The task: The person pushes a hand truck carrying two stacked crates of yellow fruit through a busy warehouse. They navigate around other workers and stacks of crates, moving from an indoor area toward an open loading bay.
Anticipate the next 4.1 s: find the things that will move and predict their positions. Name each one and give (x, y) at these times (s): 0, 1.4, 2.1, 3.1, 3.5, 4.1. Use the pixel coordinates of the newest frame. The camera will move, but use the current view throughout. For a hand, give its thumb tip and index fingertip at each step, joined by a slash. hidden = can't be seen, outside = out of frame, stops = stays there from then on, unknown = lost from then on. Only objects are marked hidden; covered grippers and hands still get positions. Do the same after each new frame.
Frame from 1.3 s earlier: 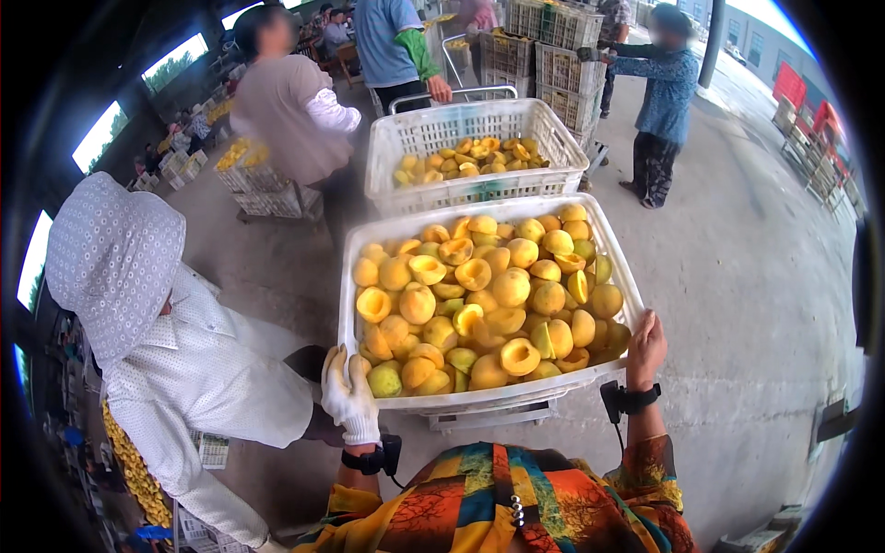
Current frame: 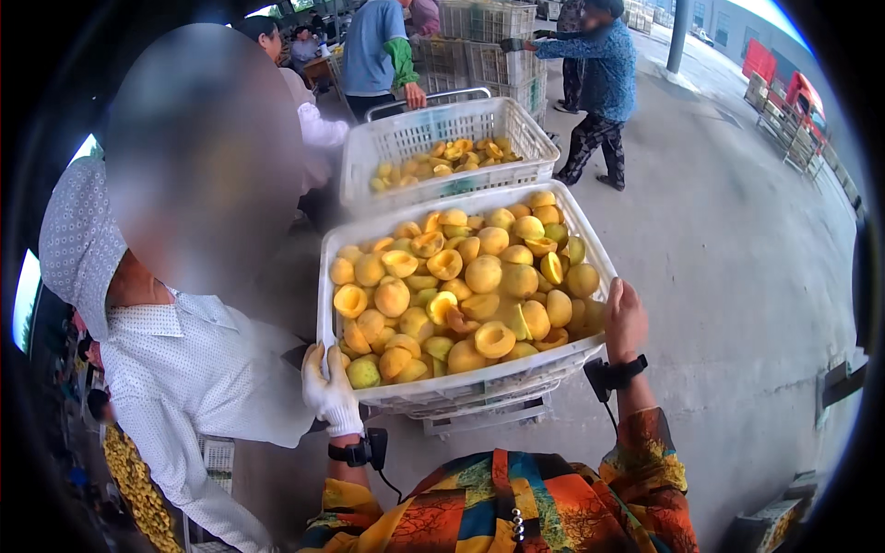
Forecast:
hand truck stacked with white crates of yellow fruit: (463, 293) (544, 363) (474, 353) (555, 328) (551, 344) (562, 330)
left hand: (333, 351)/(322, 348) (376, 401)/(355, 394) (354, 402)/(334, 385) (396, 378)/(358, 370) (386, 391)/(355, 385) (387, 381)/(360, 378)
right hand: (619, 283)/(618, 292) (667, 330)/(666, 338) (639, 322)/(637, 333) (678, 312)/(676, 319) (671, 320)/(670, 327) (679, 314)/(678, 319)

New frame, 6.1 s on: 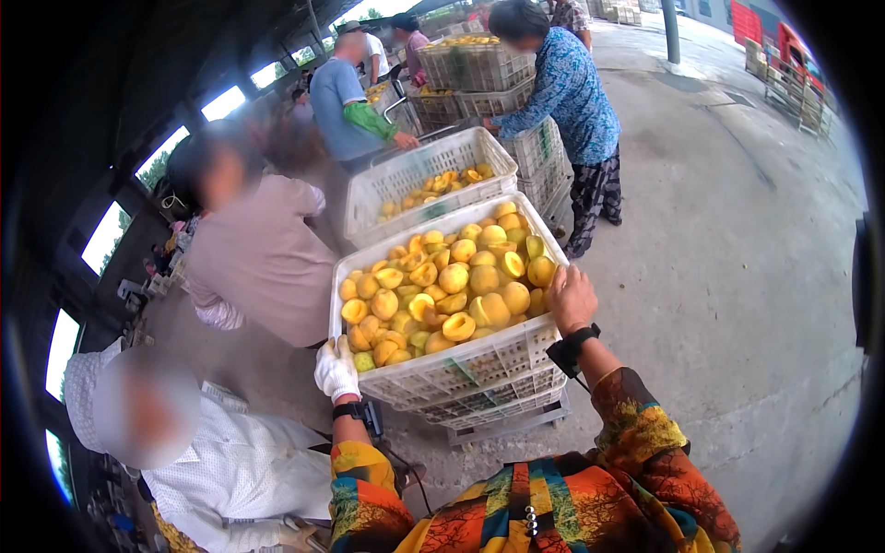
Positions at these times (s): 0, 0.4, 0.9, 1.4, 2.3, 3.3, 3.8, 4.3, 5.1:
hand truck stacked with white crates of yellow fruit: (447, 292) (441, 303) (460, 308) (420, 306) (416, 243) (418, 239) (420, 247) stops
left hand: (342, 338)/(332, 341) (338, 345)/(329, 349) (350, 360)/(331, 352) (323, 348)/(317, 355) (325, 308)/(322, 318) (333, 303)/(329, 318) stops
right hand: (560, 272)/(570, 270) (556, 281)/(565, 285) (575, 286)/(587, 286) (536, 288)/(554, 283) (517, 247)/(536, 237) (513, 241)/(537, 218) (515, 245)/(539, 223) stops

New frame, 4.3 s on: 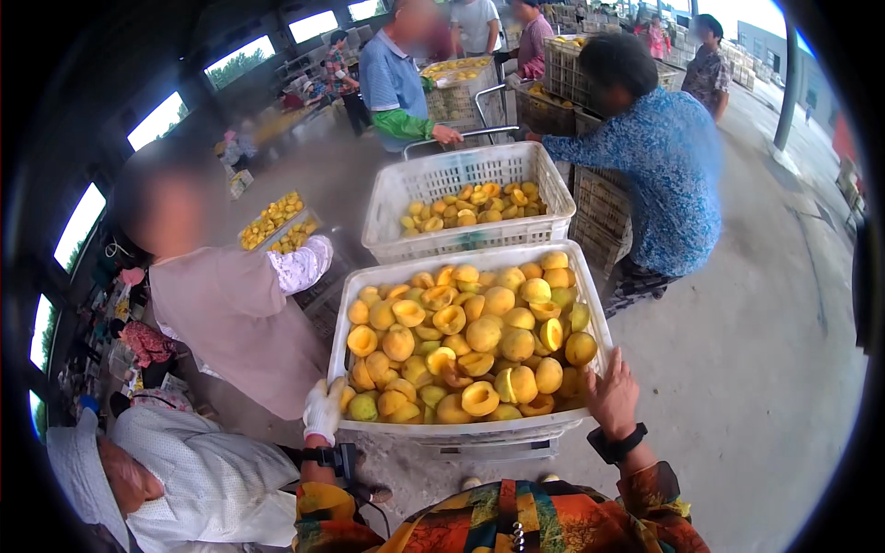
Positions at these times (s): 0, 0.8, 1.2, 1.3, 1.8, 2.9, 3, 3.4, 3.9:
hand truck stacked with white crates of yellow fruit: (467, 341) (473, 338) (484, 352) (477, 354) (440, 386) (447, 405) (451, 407) (435, 412) (411, 417)
left hand: (341, 379)/(336, 386) (344, 379)/(336, 387) (348, 396)/(340, 400) (342, 397)/(334, 400) (321, 414)/(315, 418) (321, 429)/(318, 431) (325, 430)/(321, 431) (316, 431)/(313, 431) (298, 441)/(300, 445)
right hand: (586, 370)/(620, 347) (589, 369)/(624, 346) (599, 383)/(635, 360) (595, 383)/(631, 361) (582, 404)/(611, 386) (589, 414)/(617, 398) (593, 415)/(624, 393) (582, 422)/(612, 396) (565, 421)/(592, 395)

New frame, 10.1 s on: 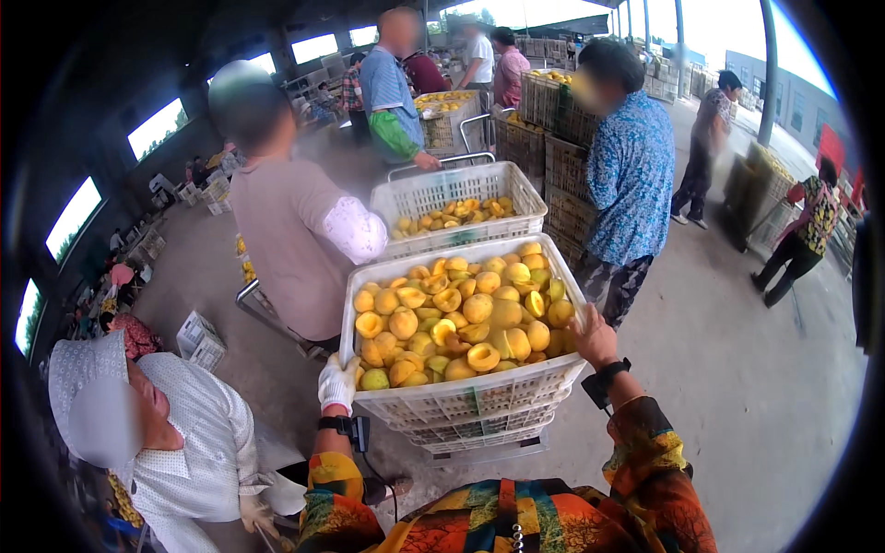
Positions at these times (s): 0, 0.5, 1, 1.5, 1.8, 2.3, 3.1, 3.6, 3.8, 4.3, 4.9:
hand truck stacked with white crates of yellow fruit: (462, 318) (471, 314) (484, 310) (490, 309) (468, 293) (456, 285) (445, 287) (506, 296) (542, 305) (529, 305) (438, 288)
left hand: (356, 360)/(344, 354) (362, 364)/(349, 362) (374, 347)/(356, 358) (385, 341)/(357, 342) (384, 334)/(362, 313) (382, 328)/(361, 309) (373, 327)/(353, 310) (414, 334)/(390, 319) (433, 344)/(409, 329) (434, 349)/(419, 326) (378, 332)/(361, 310)
right hand: (572, 322)/(590, 305) (579, 319)/(597, 301) (590, 315)/(608, 297) (586, 317)/(605, 300) (569, 302)/(587, 287) (560, 295)/(577, 282) (552, 296)/(569, 282) (582, 298)/(596, 286) (603, 308)/(618, 297) (603, 303)/(614, 300) (551, 296)/(565, 282)

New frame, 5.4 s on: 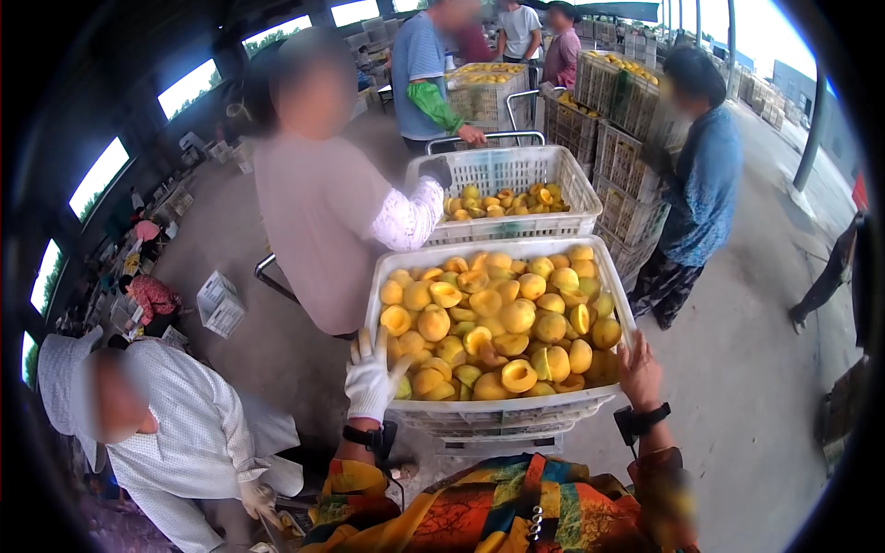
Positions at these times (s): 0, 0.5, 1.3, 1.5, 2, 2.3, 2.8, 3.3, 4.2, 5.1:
hand truck stacked with white crates of yellow fruit: (495, 328) (529, 328) (527, 337) (531, 338) (539, 331) (551, 331) (582, 317) (590, 313) (534, 285) (543, 295)
left hand: (408, 360)/(380, 329) (427, 356)/(397, 328) (417, 357)/(376, 348) (424, 358)/(378, 347) (434, 355)/(385, 340) (452, 353)/(402, 336) (474, 346)/(424, 336) (467, 339)/(426, 329) (449, 294)/(424, 275) (457, 307)/(423, 292)
right hand: (622, 349)/(639, 330) (644, 339)/(662, 320) (631, 353)/(652, 331) (631, 351)/(653, 329) (637, 347)/(659, 326) (641, 340)/(661, 318) (656, 336)/(675, 314) (667, 336)/(681, 312) (655, 139)/(646, 125) (668, 306)/(667, 286)

